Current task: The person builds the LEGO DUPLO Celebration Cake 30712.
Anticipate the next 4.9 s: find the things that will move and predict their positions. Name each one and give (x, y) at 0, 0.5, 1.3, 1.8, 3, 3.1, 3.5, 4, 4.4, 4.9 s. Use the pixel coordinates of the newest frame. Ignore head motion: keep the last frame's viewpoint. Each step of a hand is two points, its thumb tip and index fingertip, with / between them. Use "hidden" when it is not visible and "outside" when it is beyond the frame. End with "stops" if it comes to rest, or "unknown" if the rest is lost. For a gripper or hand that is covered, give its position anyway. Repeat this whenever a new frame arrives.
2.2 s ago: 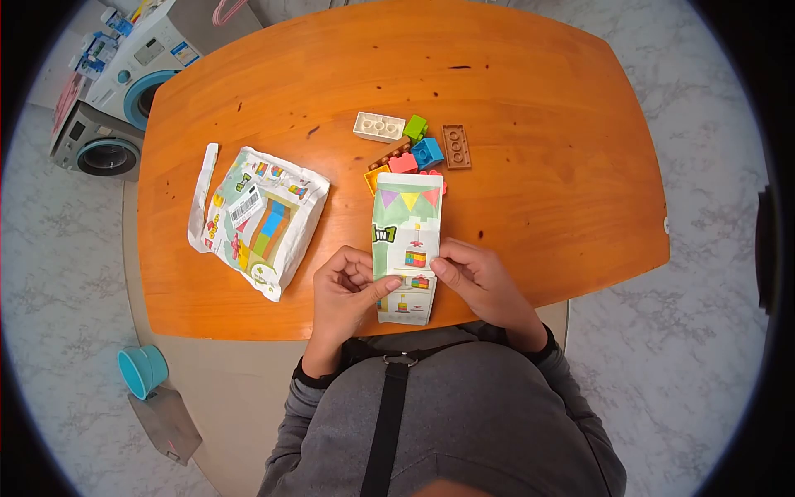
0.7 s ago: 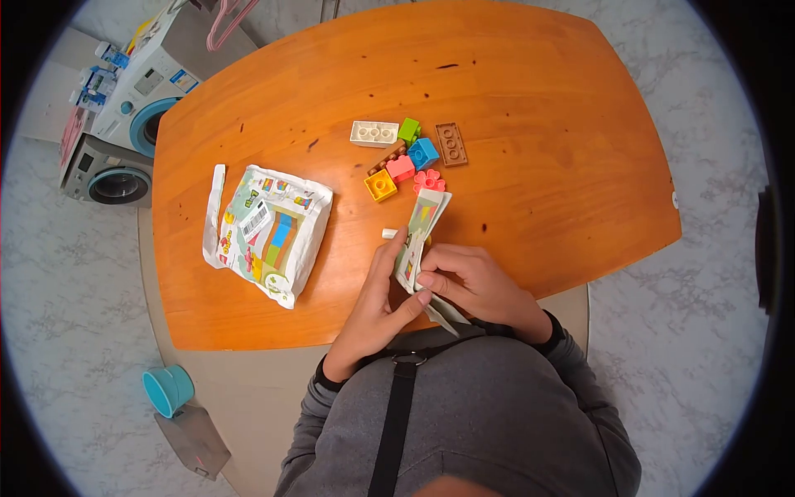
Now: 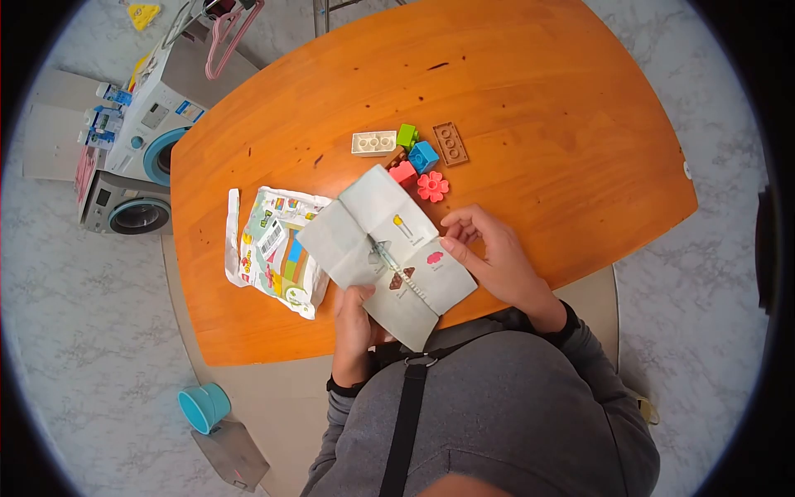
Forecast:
DUPLO instruction leaflet: (385, 255) (411, 249) (428, 222) (420, 246) (380, 229) (374, 212) (355, 112) (360, 79) (360, 77) (367, 82)
left hand: (369, 284)/(371, 253) (380, 287)/(409, 234) (434, 270)/(387, 219) (404, 267)/(366, 213) (334, 257)/(331, 210) (324, 237)/(329, 194) (299, 119)/(317, 111) (315, 89)/(321, 90) (331, 97)/(323, 91) (361, 115)/(331, 98)
right hand: (444, 236)/(448, 230) (432, 317)/(413, 216) (454, 272)/(423, 224) (447, 294)/(413, 248) (465, 214)/(447, 182) (460, 201)/(443, 169) (448, 109)/(429, 94) (433, 86)/(429, 78) (432, 83)/(427, 77) (428, 99)/(423, 75)

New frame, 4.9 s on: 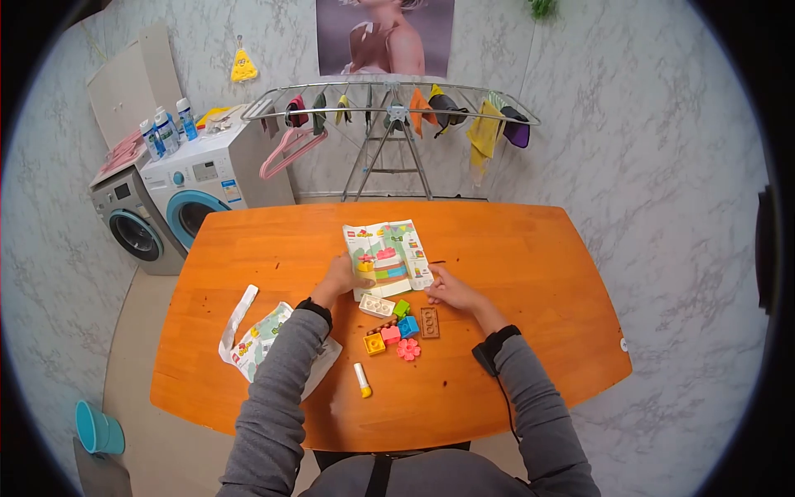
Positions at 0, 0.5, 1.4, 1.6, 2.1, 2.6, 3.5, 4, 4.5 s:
torn white DUPLO bag: (278, 347) (277, 360) (283, 368) stops
white curved brick: (376, 306) (376, 311) (374, 321) (379, 322) (388, 332) (381, 330) (392, 404) stops
lime green brick: (402, 308) (402, 308) (403, 324) (404, 324) (412, 326) stops
blue brick: (407, 327) (407, 327) (416, 332) (415, 332) (423, 331) (437, 382) (423, 408) (416, 413) (406, 411)
pink square brick: (390, 334) (390, 334) (399, 357) (398, 357) (402, 364) stops
yellow brick: (374, 343) (374, 343) (383, 357) (383, 358) (379, 366) stops
pink flower piece: (409, 349) (409, 349) (416, 357) (414, 356) (432, 355) stops
brown flat plate: (381, 326) hidden hidden hidden (382, 349) stops
left hand: (372, 281)/(355, 258) (393, 291)/(378, 263) (400, 366)/(390, 318) (403, 377)/(390, 320) (379, 350)/(389, 329) (369, 341)/(383, 319) (390, 415)/(396, 390) (394, 416)/(395, 394) (392, 418)/(392, 384)
right hand: (424, 286)/(426, 266) (402, 303)/(404, 276) (397, 370)/(396, 315) (404, 363)/(397, 313) (423, 335)/(417, 315) (426, 381)/(439, 366) (413, 412)/(416, 389) (409, 418)/(406, 397) (399, 414)/(395, 392)

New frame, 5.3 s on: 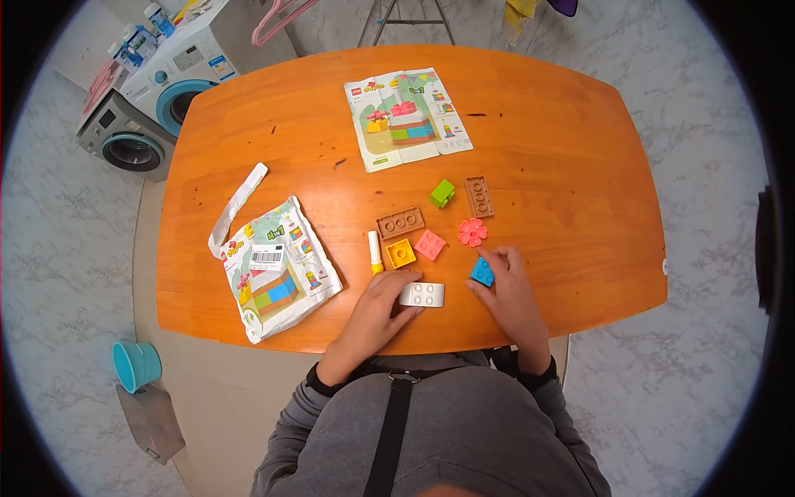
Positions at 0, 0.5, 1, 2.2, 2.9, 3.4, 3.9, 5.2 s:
white curved brick: (422, 294) (421, 287) (423, 287) (423, 287) (412, 263) (405, 245) stops
blue brick: (483, 272) (481, 272) (480, 273) (459, 313) (435, 304) (428, 308) stops
yellow brick: (400, 253) (393, 244) (380, 220) stops
brown flat plate: (400, 222) (400, 222) (403, 221) (417, 330) (414, 307) (412, 308) (413, 306) (423, 305)
left hand: (417, 308)/(417, 273) (403, 299)/(407, 263) (382, 262)/(397, 221) (414, 345)/(412, 311) (418, 317)/(417, 289) (415, 321)/(417, 277) (409, 319)/(408, 280) (411, 316)/(410, 289)
right hand: (472, 280)/(482, 249) (469, 280)/(479, 251) (469, 278)/(480, 250) (447, 320)/(450, 289) (426, 316)/(426, 285) (422, 319)/(421, 290) (421, 318)/(419, 291) (484, 252)/(483, 222)

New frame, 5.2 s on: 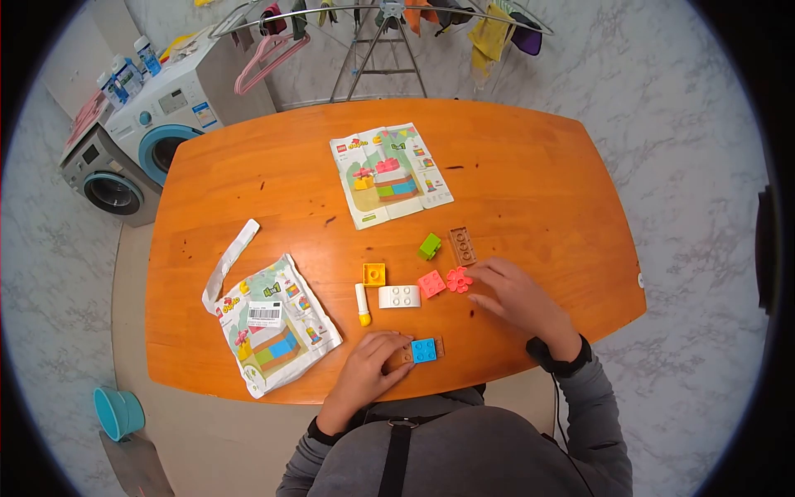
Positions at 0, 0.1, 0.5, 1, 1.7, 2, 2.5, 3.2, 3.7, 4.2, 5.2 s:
lime green brick: (430, 246) (430, 246) (430, 246) (426, 249) (428, 252) (429, 250) (429, 250) (429, 250) (429, 250) (401, 249) (413, 261)
pink square brick: (431, 285) (431, 285) (431, 285) (431, 285) (431, 285) (430, 289) (418, 359) (426, 353) stops
right hand: (474, 297)/(471, 270) (467, 281)/(466, 255) (434, 258)/(437, 226) (429, 259)/(429, 233) (431, 262)/(423, 244) (435, 295)/(426, 279) (428, 364)/(406, 338) (432, 363)/(421, 334) (426, 261)/(416, 237) (406, 259)/(389, 239) (375, 286)/(356, 266)

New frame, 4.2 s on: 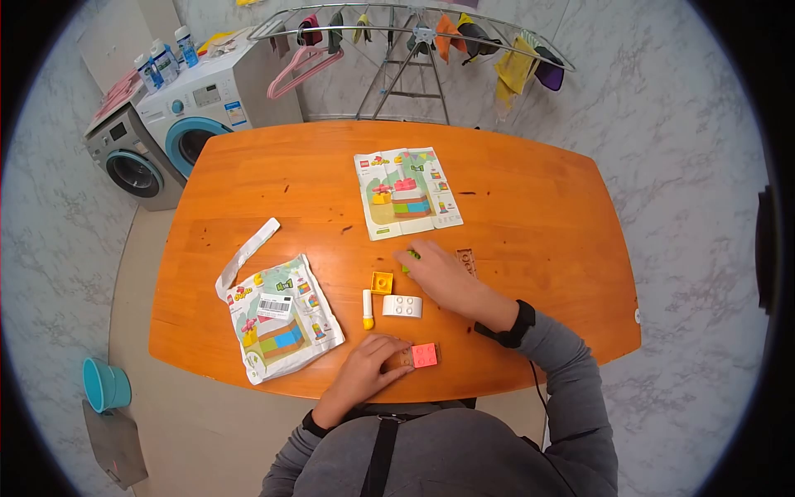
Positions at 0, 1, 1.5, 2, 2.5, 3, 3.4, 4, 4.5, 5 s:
lime green brick: (410, 261) (420, 270) (420, 270) (420, 270) (420, 270) (417, 265) (416, 330) (424, 355) (427, 349) (430, 350)
yellow brick: (383, 283) (374, 284) (417, 305) (443, 337) (455, 310) stops
right hand: (413, 271)/(399, 251) (382, 294)/(366, 272) (419, 327)/(408, 283) (443, 353)/(436, 323) (463, 315)/(452, 300) (420, 283)/(409, 268) (434, 340)/(413, 323) (419, 365)/(410, 350) (412, 367)/(409, 347) (454, 331)/(454, 314)

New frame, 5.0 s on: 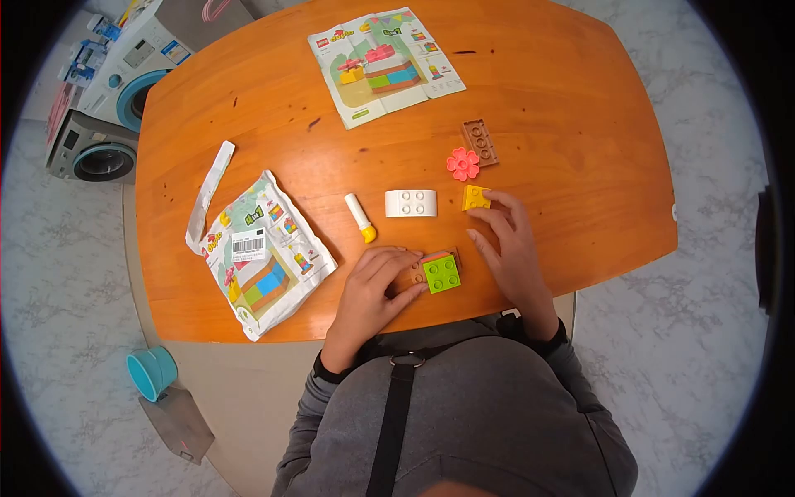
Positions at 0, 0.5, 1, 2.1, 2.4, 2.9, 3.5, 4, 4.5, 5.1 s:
yellow brick: (476, 199) (469, 212) (424, 282) (440, 282) stops
white toy candle with yellow flame: (360, 217) (360, 217) (360, 217) (360, 217) (360, 217) (360, 217) (360, 217) (365, 222) (436, 276) (457, 273)
right hand: (474, 232)/(472, 210) (466, 229)/(458, 198) (429, 301)/(410, 279) (447, 296)/(425, 286) (450, 294)/(429, 285) (453, 291)/(427, 282) (450, 294)/(419, 271) (376, 227)/(370, 223) (448, 296)/(431, 266) (451, 276)/(443, 258)

